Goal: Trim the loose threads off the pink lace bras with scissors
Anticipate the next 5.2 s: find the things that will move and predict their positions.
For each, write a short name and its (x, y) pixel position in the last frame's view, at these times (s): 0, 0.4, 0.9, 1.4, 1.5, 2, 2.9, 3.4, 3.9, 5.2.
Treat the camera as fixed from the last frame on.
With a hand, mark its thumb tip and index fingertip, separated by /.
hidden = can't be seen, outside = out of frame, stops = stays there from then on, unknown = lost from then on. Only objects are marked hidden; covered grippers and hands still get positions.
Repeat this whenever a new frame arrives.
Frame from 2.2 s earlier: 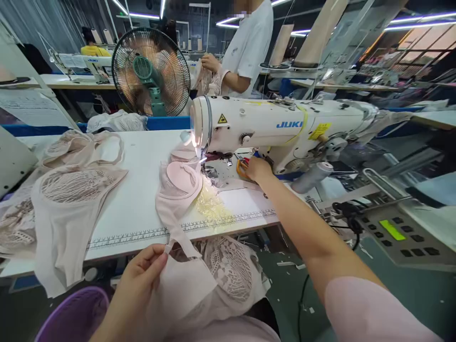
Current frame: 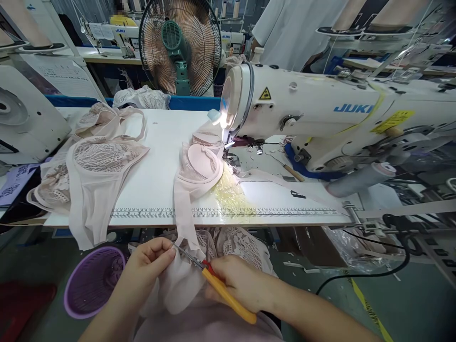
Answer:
orange and red handled scissors: (210, 276) (216, 281) (242, 267) (281, 283) (294, 277) (290, 256) (221, 280) (238, 281) (271, 268) (235, 280)
pink lace bra: (178, 285) (184, 290) (209, 297) (226, 290) (223, 282) (223, 275) (209, 290) (199, 291) (234, 295) (208, 272)
left hand: (179, 247)/(172, 261) (182, 254)/(178, 268) (202, 276)/(199, 274) (191, 283)/(201, 280) (181, 278)/(187, 277) (192, 282)/(198, 280) (198, 284)/(201, 287) (161, 274)/(166, 255) (215, 259)/(213, 231) (194, 242)/(187, 235)
right hand: (204, 299)/(223, 287) (210, 314)/(229, 291) (224, 298)/(242, 277) (254, 277)/(272, 285) (264, 267)/(280, 281) (270, 251)/(277, 261) (232, 290)/(227, 281) (233, 298)/(244, 286) (250, 279)/(258, 272) (235, 293)/(240, 277)

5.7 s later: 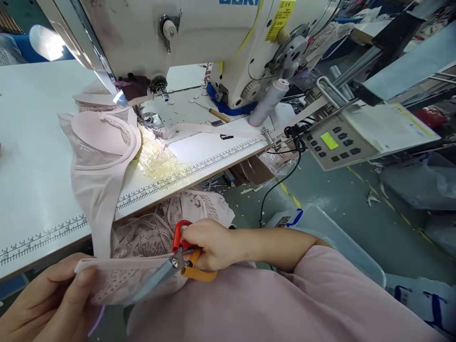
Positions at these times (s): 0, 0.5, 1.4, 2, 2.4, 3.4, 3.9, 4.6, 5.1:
orange and red handled scissors: (180, 262) (180, 274) (212, 239) (231, 227) (234, 223) (183, 208) (200, 224) (200, 230) (197, 230)
pink lace bra: (128, 280) (138, 278) (130, 276) (169, 269) (168, 262) (174, 259) (164, 261) (163, 263) (158, 267)
right hand: (187, 262)/(194, 254) (191, 263)/(194, 260) (214, 235)/(217, 238) (219, 243)/(225, 236) (227, 229)/(236, 224) (162, 235)/(180, 222) (199, 255)/(212, 226) (196, 266)/(208, 228) (191, 257)/(209, 233)

